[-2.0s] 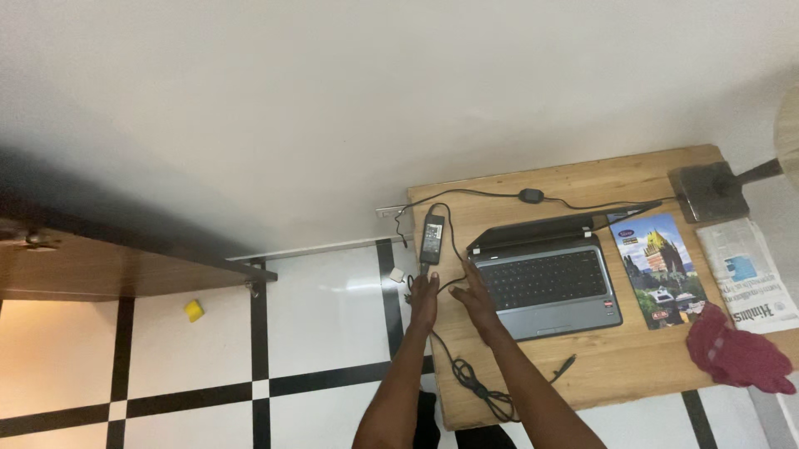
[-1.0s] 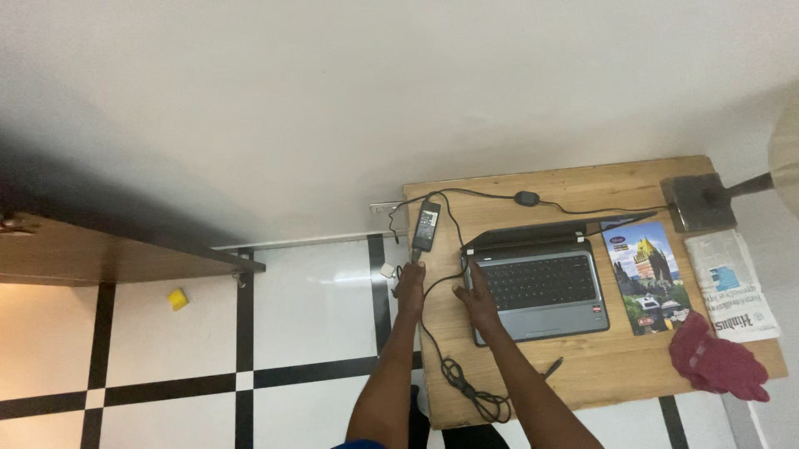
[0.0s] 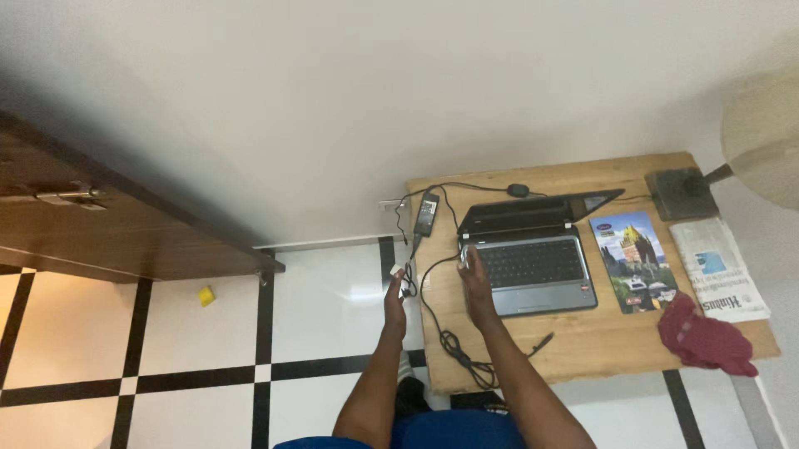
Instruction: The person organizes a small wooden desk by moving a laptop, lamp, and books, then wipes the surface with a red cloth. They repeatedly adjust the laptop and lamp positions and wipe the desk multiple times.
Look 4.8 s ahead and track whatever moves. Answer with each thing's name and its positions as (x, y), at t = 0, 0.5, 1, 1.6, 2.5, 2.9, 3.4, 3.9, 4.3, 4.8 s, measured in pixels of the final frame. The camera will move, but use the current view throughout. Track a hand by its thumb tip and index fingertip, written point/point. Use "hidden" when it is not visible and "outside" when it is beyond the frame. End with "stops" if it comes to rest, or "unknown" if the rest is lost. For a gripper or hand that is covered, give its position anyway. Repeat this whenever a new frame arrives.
black laptop charger with cable: (426, 215) (426, 215) (426, 215) (426, 215) (413, 229) (403, 231) (427, 220) (431, 210) stops
left hand: (396, 279)/(403, 271) (393, 278)/(401, 268) (387, 284)/(394, 274) (363, 287)/(371, 277) (412, 253)/(404, 244) (408, 255)/(397, 235) (408, 237)/(412, 216) (418, 223)/(411, 203) (410, 242)/(407, 231) (406, 275)/(398, 260)
right hand: (461, 269)/(470, 250) (460, 285)/(472, 268) (469, 296)/(472, 278) (454, 282)/(457, 264) (432, 253)/(438, 243) (415, 248)/(424, 240) (420, 248)/(430, 243) (439, 254)/(445, 250) (449, 262)/(451, 252) (459, 277)/(461, 266)

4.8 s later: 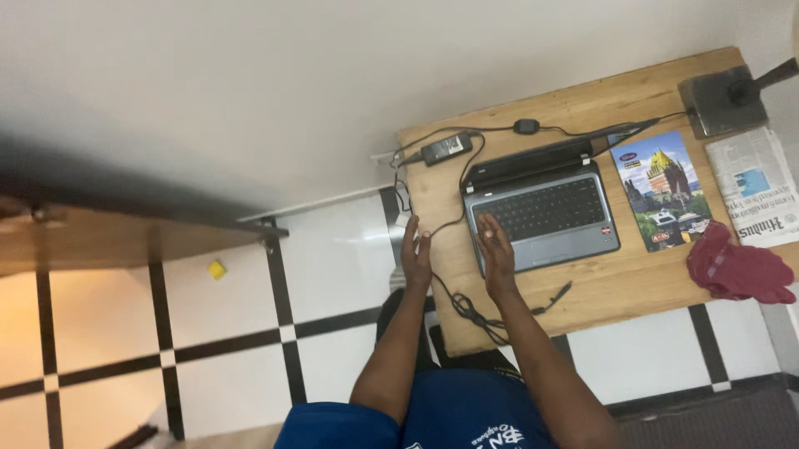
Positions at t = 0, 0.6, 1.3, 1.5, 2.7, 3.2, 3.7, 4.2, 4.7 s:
black laptop charger with cable: (446, 148) (446, 148) (446, 148) (446, 148) (473, 307) (474, 295) (474, 236) (489, 164) (489, 84)
left hand: (425, 232)/(413, 215) (447, 273)/(440, 254) (468, 336)/(462, 309) (484, 360)/(478, 331) (532, 308)/(500, 310) (513, 305)/(511, 297) (538, 233)/(528, 221) (558, 161)/(543, 149) (587, 80)/(558, 63)
right hand: (487, 229)/(485, 214) (502, 263)/(493, 241) (546, 324)/(531, 294) (575, 345)/(560, 313) (616, 267)/(596, 243) (597, 269)/(577, 241) (580, 235)/(560, 197) (558, 203)/(545, 183) (558, 113)/(542, 105)

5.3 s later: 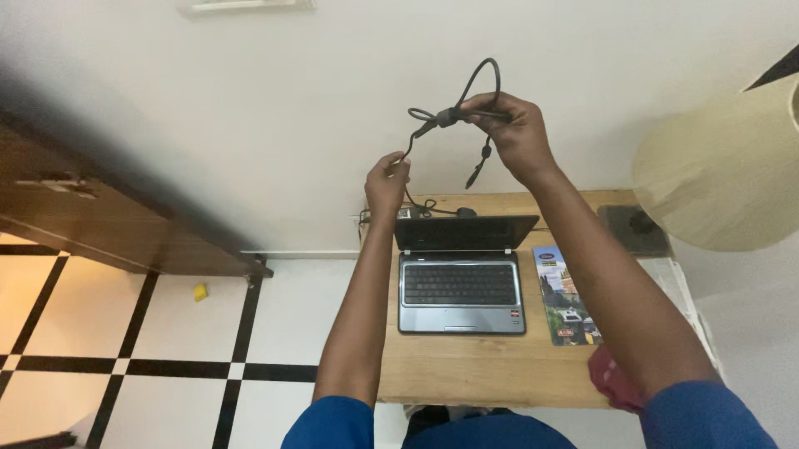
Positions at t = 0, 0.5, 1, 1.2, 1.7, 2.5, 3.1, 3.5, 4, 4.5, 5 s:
black laptop charger with cable: (447, 118) (559, 118) (598, 154) (577, 170) (554, 197) (400, 223) stops
open grey laptop: (461, 277) (461, 277) (461, 277) (461, 277) (461, 277) (461, 277) (452, 294) (451, 292) (446, 296) (438, 300) (431, 304)
left hand: (407, 161)/(401, 153) (496, 174)/(481, 145) (434, 237)/(428, 227) (395, 274)/(391, 266) (370, 323)/(366, 314) (380, 330)/(378, 324) (406, 342)/(385, 334) (401, 338)/(387, 330) (399, 342)/(384, 335) (391, 345)/(375, 337) (386, 354)/(375, 349)
right hand: (470, 115)/(463, 109) (582, 132)/(582, 118) (609, 165)/(612, 155) (595, 176)/(597, 170) (577, 200)/(580, 198) (545, 250)/(556, 245) (500, 320)/(505, 302) (503, 325)/(504, 299) (499, 330)/(501, 302) (492, 334)/(500, 299) (481, 334)/(494, 305)

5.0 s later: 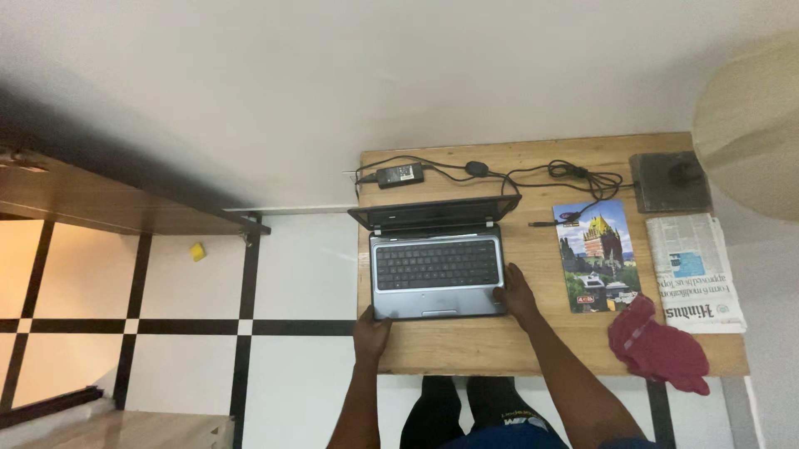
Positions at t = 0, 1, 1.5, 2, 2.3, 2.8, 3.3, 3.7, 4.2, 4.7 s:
left hand: (391, 317)/(380, 310) (393, 308)/(374, 298) (449, 260)/(444, 235) (488, 264)/(493, 238) (537, 293)/(539, 260) (501, 265)/(495, 237) (566, 262)/(547, 235) (595, 251)/(574, 227) (577, 236)/(559, 222) (556, 245)/(537, 231)
right hand: (493, 289)/(507, 257) (496, 303)/(506, 266) (487, 256)/(495, 232) (537, 281)/(552, 250) (578, 301)/(594, 272) (576, 287)/(578, 250) (636, 271)/(619, 234) (655, 258)/(640, 226) (620, 220)/(618, 199) (573, 212)/(572, 203)

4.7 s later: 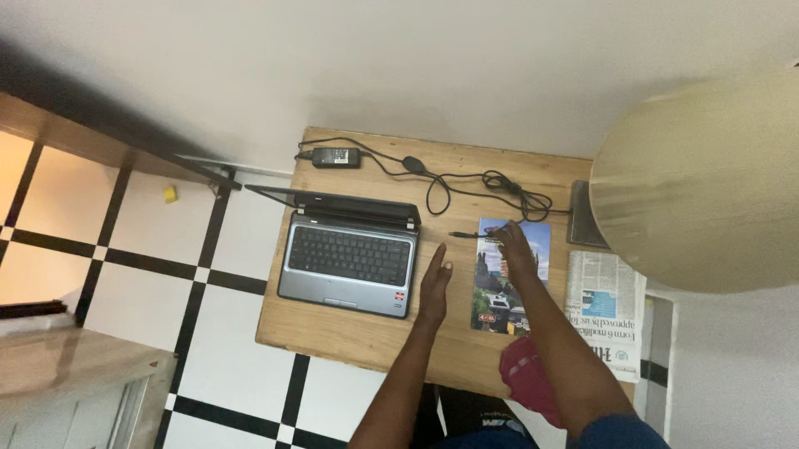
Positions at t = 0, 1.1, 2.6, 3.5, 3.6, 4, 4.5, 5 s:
black laptop charger with cable: (336, 157) (326, 127) stops
left hand: (449, 263)/(443, 244) (415, 270)/(413, 250) (186, 362)/(197, 339) outside outside outside outside outside
right hand: (497, 231)/(506, 221) (469, 270)/(469, 253) (251, 326)/(267, 302) outside outside outside outside outside

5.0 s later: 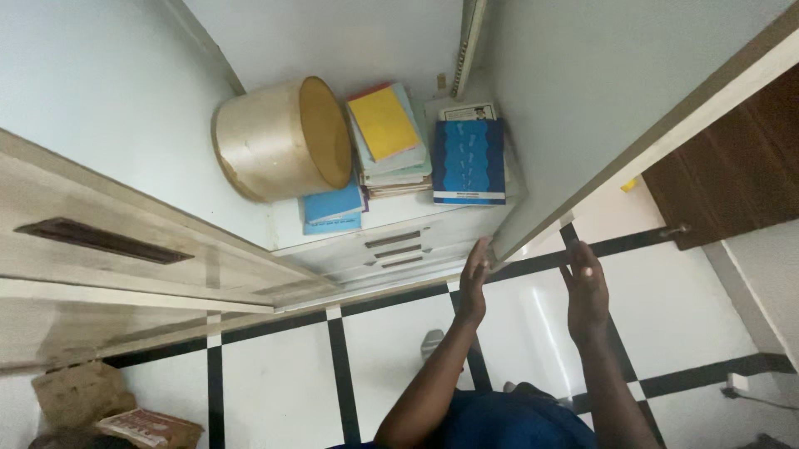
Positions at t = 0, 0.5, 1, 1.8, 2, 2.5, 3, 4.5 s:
left hand: (483, 263)/(482, 238) (476, 245)/(470, 223) (531, 262)/(521, 234) outside outside outside outside unknown
right hand: (587, 270)/(581, 245) (566, 242)/(559, 221) (626, 278)/(619, 253) outside outside outside outside unknown

